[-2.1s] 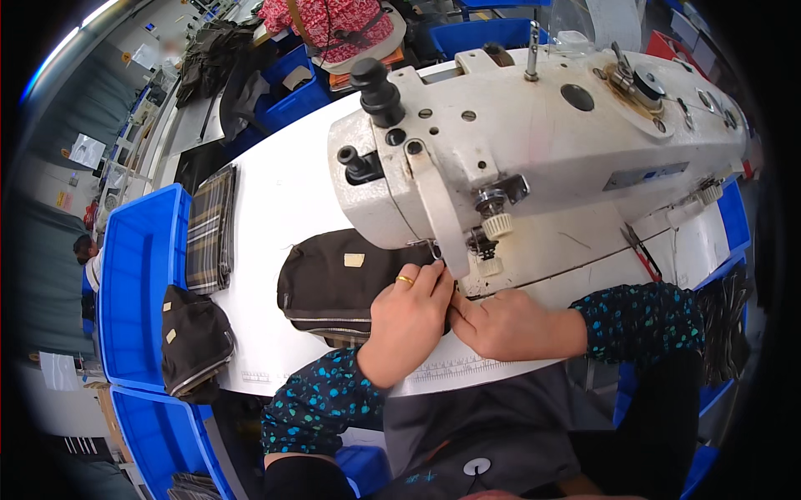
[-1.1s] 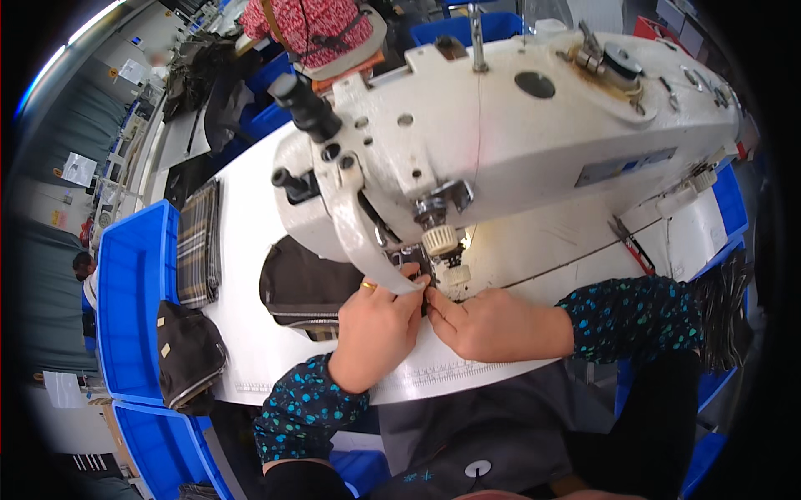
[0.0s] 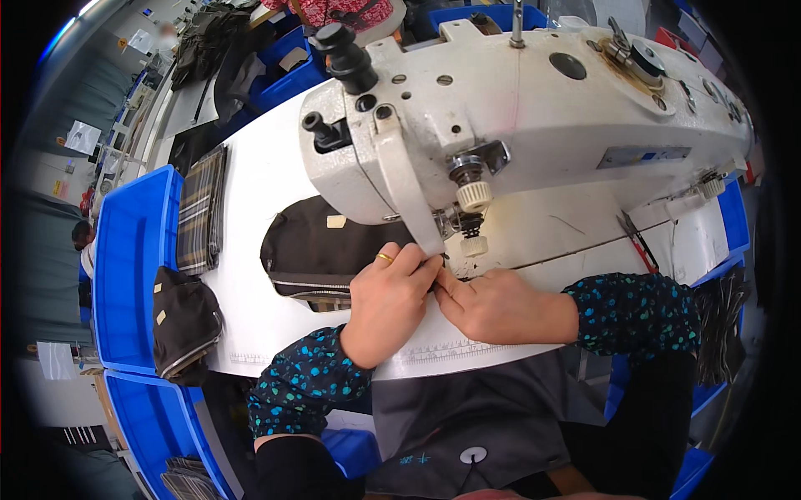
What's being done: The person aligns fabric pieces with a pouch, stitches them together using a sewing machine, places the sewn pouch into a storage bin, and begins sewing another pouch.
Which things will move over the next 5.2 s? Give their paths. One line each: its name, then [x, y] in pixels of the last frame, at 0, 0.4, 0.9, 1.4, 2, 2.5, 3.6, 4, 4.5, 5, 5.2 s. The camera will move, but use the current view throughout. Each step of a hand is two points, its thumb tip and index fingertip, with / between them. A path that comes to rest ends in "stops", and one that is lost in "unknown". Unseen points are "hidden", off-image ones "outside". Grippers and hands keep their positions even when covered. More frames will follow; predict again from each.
dark pouch with plaid lining: [335, 255] [331, 242] [329, 226] [329, 228] [327, 230] [326, 228] [325, 228] [324, 228] [328, 234] [323, 243] [323, 246]
left hand: [419, 282]/[438, 259] [423, 264]/[434, 247] [430, 255]/[432, 236] [427, 265]/[430, 246] [427, 264]/[429, 245] [429, 268]/[430, 250] [422, 268]/[430, 249] [418, 263]/[427, 244] [418, 262]/[430, 246] [421, 254]/[430, 236] [424, 252]/[430, 233]
right hand: [460, 307]/[446, 289] [460, 293]/[446, 272] [462, 283]/[444, 263] [461, 277]/[444, 263] [460, 277]/[445, 264] [461, 279]/[448, 267] [460, 283]/[448, 269] [458, 283]/[444, 265] [458, 289]/[445, 271] [456, 279]/[448, 266] [456, 279]/[453, 269]

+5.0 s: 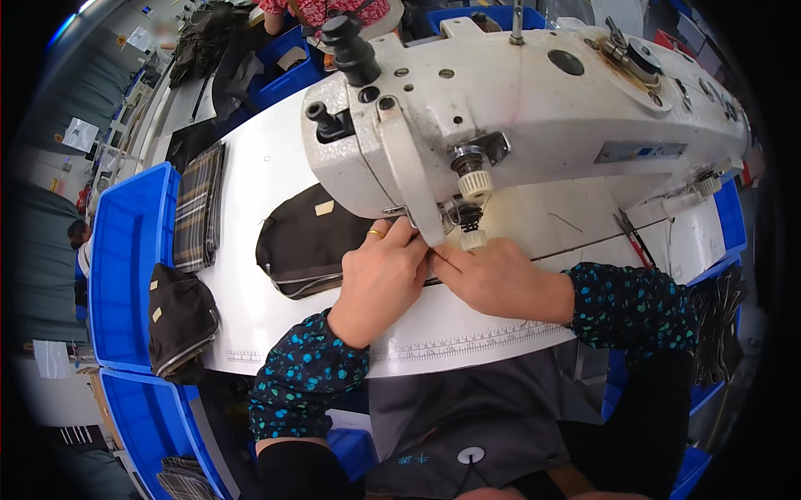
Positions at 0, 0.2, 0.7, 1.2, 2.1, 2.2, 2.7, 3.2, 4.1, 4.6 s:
dark pouch with plaid lining: [320, 240] [321, 243] [320, 255] [323, 252] [305, 246] [303, 250] [304, 257] [381, 330] [387, 303] [371, 250]
left hand: [419, 251]/[428, 234] [421, 249]/[428, 231] [426, 250]/[427, 231] [426, 251]/[427, 230] [404, 254]/[416, 232] [406, 257]/[418, 233] [413, 264]/[416, 241] [428, 265]/[426, 233] [372, 249]/[382, 233] [419, 292]/[423, 264]
right hand: [453, 277]/[446, 264] [454, 276]/[450, 266] [456, 267]/[447, 254] [461, 261]/[448, 247] [451, 270]/[432, 258] [452, 271]/[433, 257] [455, 273]/[435, 259] [459, 262]/[451, 252] [458, 276]/[437, 270] [459, 300]/[449, 296]

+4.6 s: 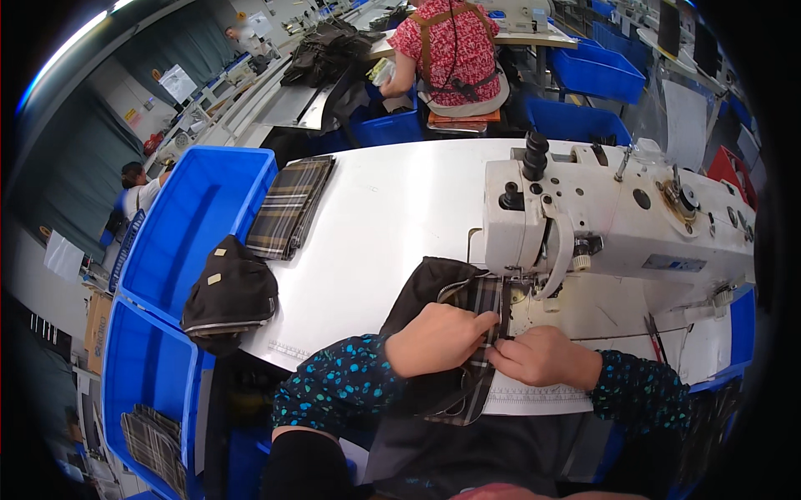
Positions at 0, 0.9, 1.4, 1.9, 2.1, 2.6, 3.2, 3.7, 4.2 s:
left hand: [471, 345]/[482, 323] [477, 340]/[497, 319] [473, 347]/[495, 329] [479, 326]/[499, 308] [486, 321]/[505, 302] [486, 345]/[499, 325] [489, 351]/[500, 335] [478, 354]/[496, 336] [468, 356]/[495, 341]
right hand: [504, 360]/[498, 354] [508, 371]/[506, 362] [496, 383]/[500, 369] [500, 369]/[501, 350] [507, 360]/[504, 344] [514, 364]/[509, 350] [513, 377]/[508, 361] [503, 385]/[501, 366] [497, 392]/[500, 372]

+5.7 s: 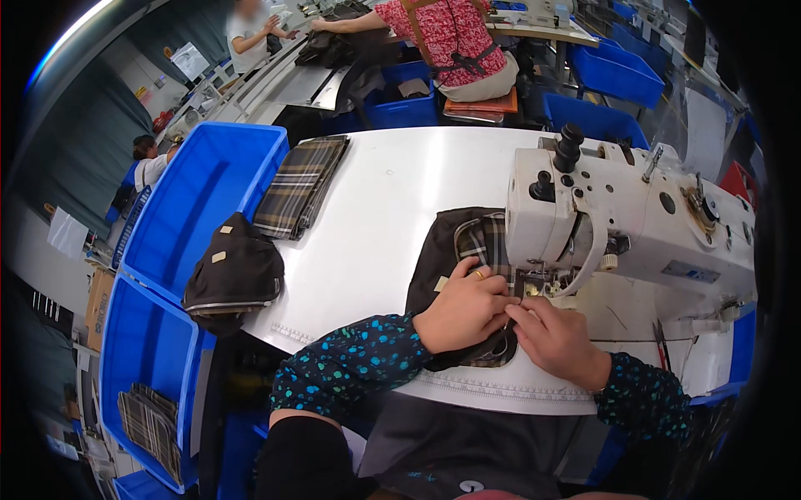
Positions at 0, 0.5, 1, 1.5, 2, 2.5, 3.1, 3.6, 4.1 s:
dark pouch with plaid lining: [461, 260] [460, 258] [458, 261] [464, 271] [465, 271] [459, 271] [454, 287] [452, 270] [456, 251]
left hand: [504, 318]/[512, 304] [494, 323]/[498, 308] [503, 316]/[517, 305] [520, 331]/[548, 301] [511, 335]/[531, 316] [498, 350]/[505, 339] [491, 356]/[502, 340] [493, 343]/[502, 329] [503, 317]/[511, 307]
right hand: [519, 328]/[514, 313] [518, 336]/[512, 329] [524, 359]/[513, 349] [541, 337]/[537, 334] [534, 343]/[532, 337] [516, 377]/[516, 357] [507, 389]/[509, 363] [509, 377]/[506, 353] [522, 354]/[514, 330]

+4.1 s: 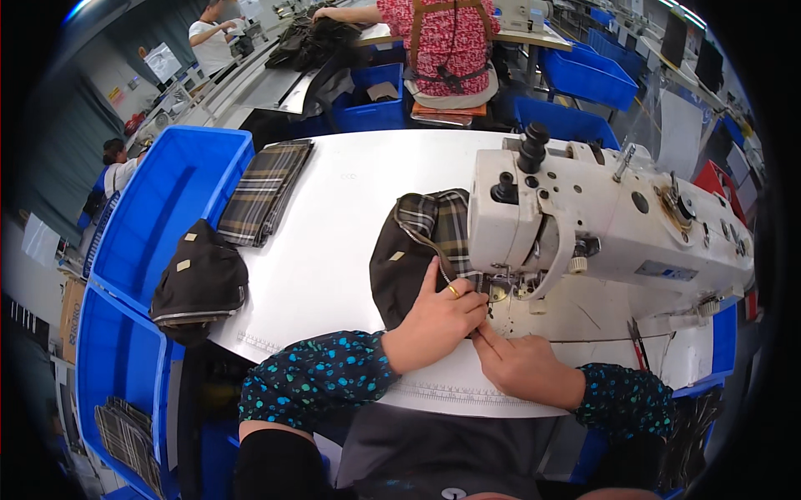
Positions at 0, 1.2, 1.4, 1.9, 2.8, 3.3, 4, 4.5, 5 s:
dark pouch with plaid lining: [419, 256] [412, 264] [412, 265] [406, 250] [403, 254] [397, 258] [389, 257] stops
left hand: [470, 322]/[477, 311] [455, 336]/[467, 320] [453, 336]/[472, 323] [454, 310]/[477, 297] [453, 304]/[476, 293] [452, 305]/[474, 290] [439, 310]/[466, 286] [442, 321]/[469, 291] [446, 315]/[472, 291]
right hand: [491, 358]/[482, 334] [480, 366]/[477, 349] [480, 367]/[479, 351] [484, 341]/[479, 321] [483, 339]/[479, 324] [483, 336]/[485, 330] [483, 336]/[485, 328] [480, 341]/[472, 321] [476, 345]/[454, 322]

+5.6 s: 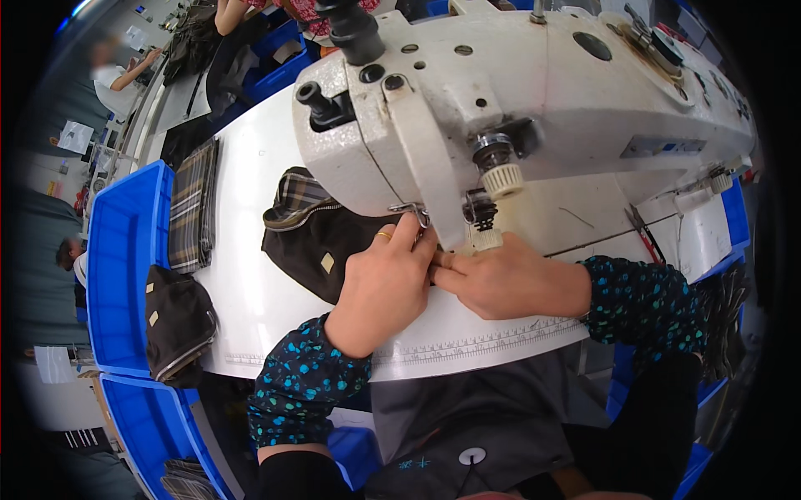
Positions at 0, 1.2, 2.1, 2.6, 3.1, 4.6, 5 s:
dark pouch with plaid lining: [325, 237] [336, 261] [328, 255] [329, 253] [330, 249] [320, 236] [316, 242]
left hand: [420, 269]/[431, 230] [422, 280]/[434, 251] [414, 274]/[433, 248] [418, 275]/[432, 247] [420, 269]/[433, 236] [414, 248]/[428, 224] [411, 250]/[427, 237]
right hand: [458, 285]/[450, 275] [453, 311]/[448, 290] [455, 291]/[455, 277] [460, 295]/[450, 277] [458, 289]/[455, 274] [462, 277]/[452, 256] [463, 286]/[450, 263]

